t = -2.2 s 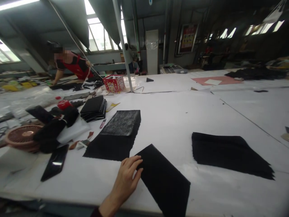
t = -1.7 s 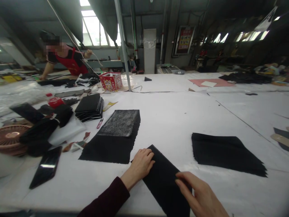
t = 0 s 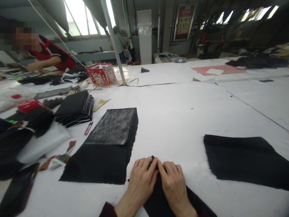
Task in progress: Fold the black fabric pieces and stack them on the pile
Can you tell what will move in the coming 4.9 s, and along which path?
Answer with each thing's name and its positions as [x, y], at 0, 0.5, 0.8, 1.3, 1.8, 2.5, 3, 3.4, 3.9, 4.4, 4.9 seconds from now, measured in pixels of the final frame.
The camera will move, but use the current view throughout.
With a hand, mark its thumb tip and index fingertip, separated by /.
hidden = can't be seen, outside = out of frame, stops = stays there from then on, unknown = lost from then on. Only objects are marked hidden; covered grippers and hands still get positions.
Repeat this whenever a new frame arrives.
left hand: [154, 170]/[158, 159] [155, 170]/[158, 159] [154, 170]/[158, 158] [154, 170]/[159, 158] [154, 170]/[158, 159] [153, 168]/[154, 155] [155, 169]/[159, 159] [154, 169]/[162, 160] [155, 173]/[165, 163] [158, 178]/[170, 168] [163, 182]/[175, 173]
right hand: [163, 170]/[157, 161] [162, 170]/[157, 161] [162, 170]/[157, 161] [162, 170]/[157, 161] [162, 170]/[157, 161] [162, 170]/[157, 162] [167, 170]/[161, 165] [170, 174]/[165, 171] [173, 177]/[167, 174] [179, 184]/[172, 179] [188, 194]/[181, 187]

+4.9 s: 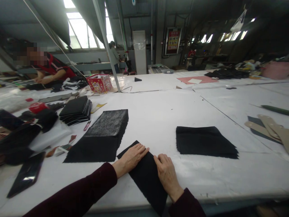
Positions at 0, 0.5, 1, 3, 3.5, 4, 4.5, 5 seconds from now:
black fabric piece: [145, 174] [149, 175] [152, 178] hidden hidden [191, 168] [210, 141] [203, 139]
left hand: [142, 156]/[150, 150] [144, 158]/[155, 154] [148, 161]/[159, 158] unknown
right hand: [158, 161]/[153, 158] [163, 165]/[159, 164] [167, 170]/[163, 167] unknown

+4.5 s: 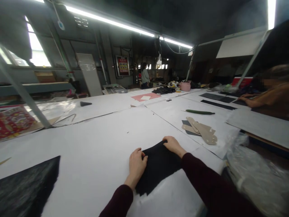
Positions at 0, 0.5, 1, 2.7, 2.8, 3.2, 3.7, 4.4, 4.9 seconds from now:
black fabric piece: [159, 165] [150, 165] [156, 162] stops
left hand: [144, 158]/[143, 158] [132, 165]/[131, 157] outside unknown
right hand: [164, 145]/[161, 141] [166, 146]/[166, 136] [134, 191]/[135, 180] outside outside outside outside outside outside

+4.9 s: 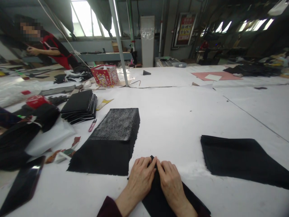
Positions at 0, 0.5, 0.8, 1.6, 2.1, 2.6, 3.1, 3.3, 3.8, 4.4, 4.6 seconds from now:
black fabric piece: [157, 194] [156, 193] [158, 197] [162, 206] [166, 211] [172, 216] outside outside outside outside outside
left hand: [153, 169]/[158, 159] [151, 165]/[153, 155] [150, 168]/[159, 161] [151, 173]/[161, 163] [154, 176]/[165, 167] [158, 180]/[171, 172] [163, 184]/[178, 180] [165, 186]/[182, 182] [173, 193]/[188, 188] [178, 200]/[195, 195] [182, 203]/[197, 197]
right hand: [161, 169]/[156, 160] [162, 169]/[157, 161] [162, 169]/[157, 162] [170, 178]/[164, 170] [175, 183]/[169, 175] [183, 190]/[176, 181] [189, 198]/[182, 188] [193, 201]/[186, 191] [201, 208]/[193, 197] [207, 215]/[199, 204] outside/[203, 210]

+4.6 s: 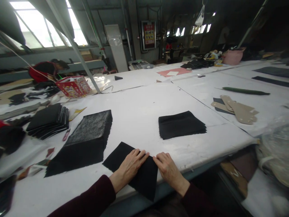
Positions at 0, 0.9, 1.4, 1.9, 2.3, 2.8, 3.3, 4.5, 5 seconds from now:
black fabric piece: [137, 171] [138, 170] [149, 159] [162, 148] [180, 121] [177, 120] [155, 122] stops
black fabric piece: [77, 156] [77, 156] hidden hidden hidden hidden [73, 158] [82, 156] [72, 165]

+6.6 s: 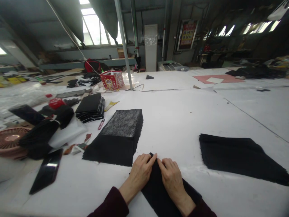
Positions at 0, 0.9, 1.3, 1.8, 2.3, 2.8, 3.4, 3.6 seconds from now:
black fabric piece: [157, 188] [156, 184] [155, 184] [156, 185] [160, 189] [164, 192] [167, 194] [167, 195]
left hand: [151, 164]/[157, 156] [150, 163]/[155, 155] [150, 160]/[152, 151] [150, 159]/[156, 152] [151, 164]/[160, 155] [153, 166]/[165, 159] [159, 172]/[171, 166] [160, 173]/[173, 168]
right hand: [163, 166]/[157, 159] [163, 166]/[156, 160] [162, 166]/[157, 160] [160, 160]/[156, 155] [170, 168]/[163, 163] [174, 173]/[167, 166] [180, 180]/[174, 174] [183, 182]/[177, 176]

